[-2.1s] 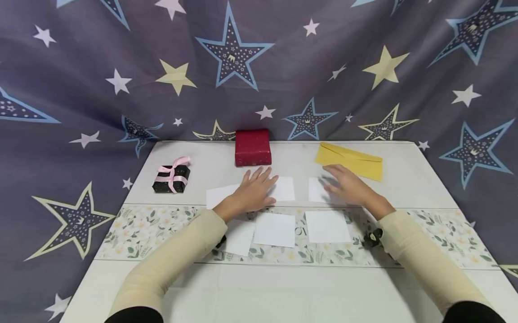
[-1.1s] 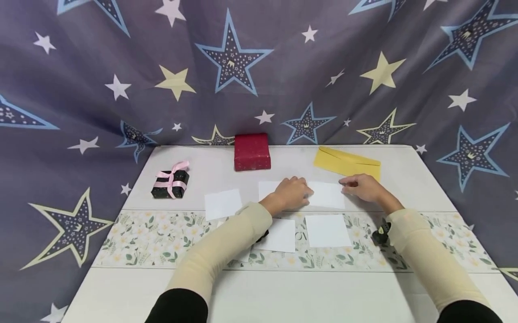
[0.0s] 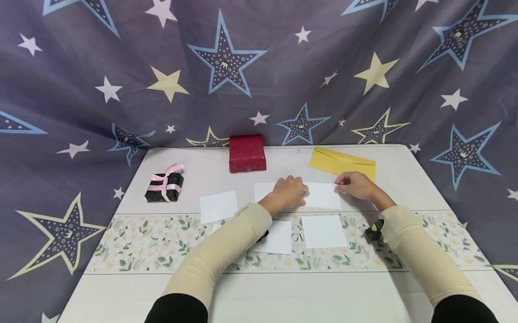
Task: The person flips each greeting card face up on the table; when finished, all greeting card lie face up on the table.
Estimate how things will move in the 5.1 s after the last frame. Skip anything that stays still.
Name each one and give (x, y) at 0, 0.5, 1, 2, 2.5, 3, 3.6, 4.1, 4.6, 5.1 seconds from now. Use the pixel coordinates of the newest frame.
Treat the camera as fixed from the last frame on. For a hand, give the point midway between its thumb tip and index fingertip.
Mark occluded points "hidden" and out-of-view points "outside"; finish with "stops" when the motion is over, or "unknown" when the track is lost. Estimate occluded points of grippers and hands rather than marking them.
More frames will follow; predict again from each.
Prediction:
left hand: (301, 199) (301, 196) (298, 195) (295, 181) (298, 190) (298, 189) (298, 191) (294, 189) (298, 206) (302, 230)
right hand: (329, 186) (327, 183) (331, 180) (329, 186) (327, 189) (325, 191) (325, 192) (327, 192) (328, 203) (329, 215)

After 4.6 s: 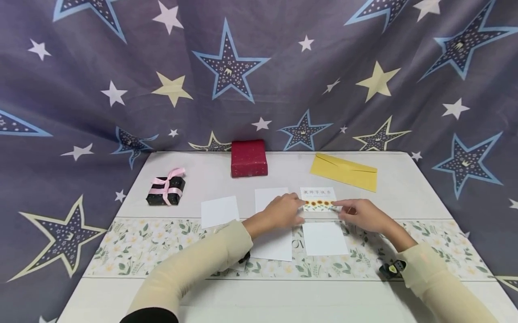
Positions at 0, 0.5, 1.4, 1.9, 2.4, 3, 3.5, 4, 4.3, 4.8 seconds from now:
pink blossom greeting card: (325, 239) (325, 239) (325, 239) (326, 238) (326, 228) (326, 214) (328, 214) (327, 224) (327, 230) (326, 230)
left hand: (299, 211) (303, 236) (302, 241) (304, 236) (301, 221) (301, 212) (305, 212) (306, 226) stops
right hand: (330, 209) (330, 221) (332, 226) (334, 226) (335, 221) (341, 210) (338, 215) (334, 224) (333, 227) (331, 228)

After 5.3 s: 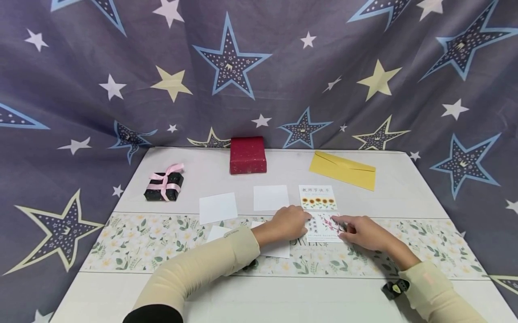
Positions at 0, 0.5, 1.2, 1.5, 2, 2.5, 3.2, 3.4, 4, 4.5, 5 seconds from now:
greeting card with four red characters: (271, 197) (271, 197) (271, 197) (271, 197) (271, 197) (271, 197) (271, 196) (271, 194) (274, 185) stops
left hand: (303, 223) (296, 219) (260, 195) (251, 197) (250, 202) (251, 203) (249, 199) (249, 201) (251, 191) (251, 182) (253, 178)
right hand: (329, 226) (329, 219) (307, 199) (292, 190) (281, 187) (280, 187) (280, 184) (280, 183) (285, 181) (288, 180) (287, 185)

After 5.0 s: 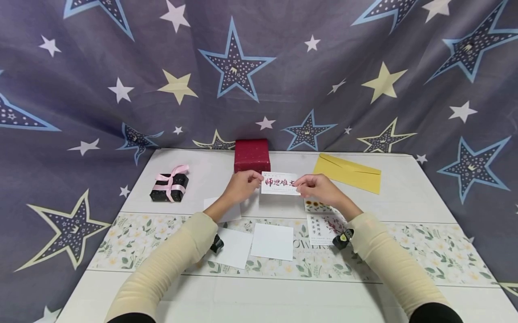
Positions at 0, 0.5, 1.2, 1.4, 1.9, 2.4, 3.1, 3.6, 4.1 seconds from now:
greeting card with four red characters: (280, 184) (280, 191) (281, 198) stops
left hand: (256, 179) (262, 187) (264, 195) (265, 195) (264, 198) (264, 197) (264, 197) (256, 215) (251, 235)
right hand: (290, 187) (288, 190) (287, 196) (286, 197) (286, 197) (286, 197) (287, 196) (285, 215) (285, 231)

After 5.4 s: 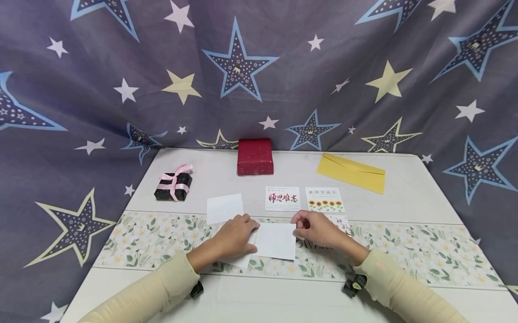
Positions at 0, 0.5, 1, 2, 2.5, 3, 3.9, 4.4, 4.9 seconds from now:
greeting card with six red characters: (275, 240) (277, 234) (285, 217) (287, 221) (287, 225) (288, 227) (286, 229) (277, 229) (277, 229)
left hand: (253, 236) (253, 234) (259, 215) (265, 218) (269, 223) (269, 225) (268, 226) (262, 223) (237, 210)
right hand: (288, 229) (290, 223) (299, 210) (295, 224) (292, 228) (292, 230) (291, 233) (291, 225) (277, 212)

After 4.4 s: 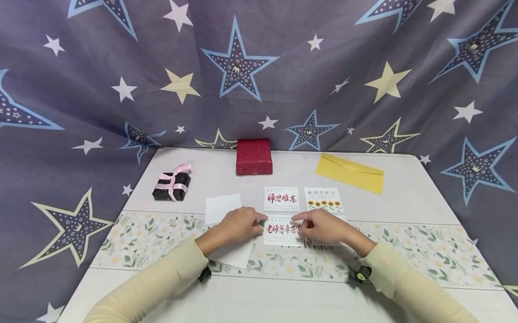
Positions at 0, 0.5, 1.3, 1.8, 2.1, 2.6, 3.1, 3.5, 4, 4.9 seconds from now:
left hand: (261, 223) (235, 210) (203, 214) stops
right hand: (290, 225) (276, 212) (243, 200) (235, 196) stops

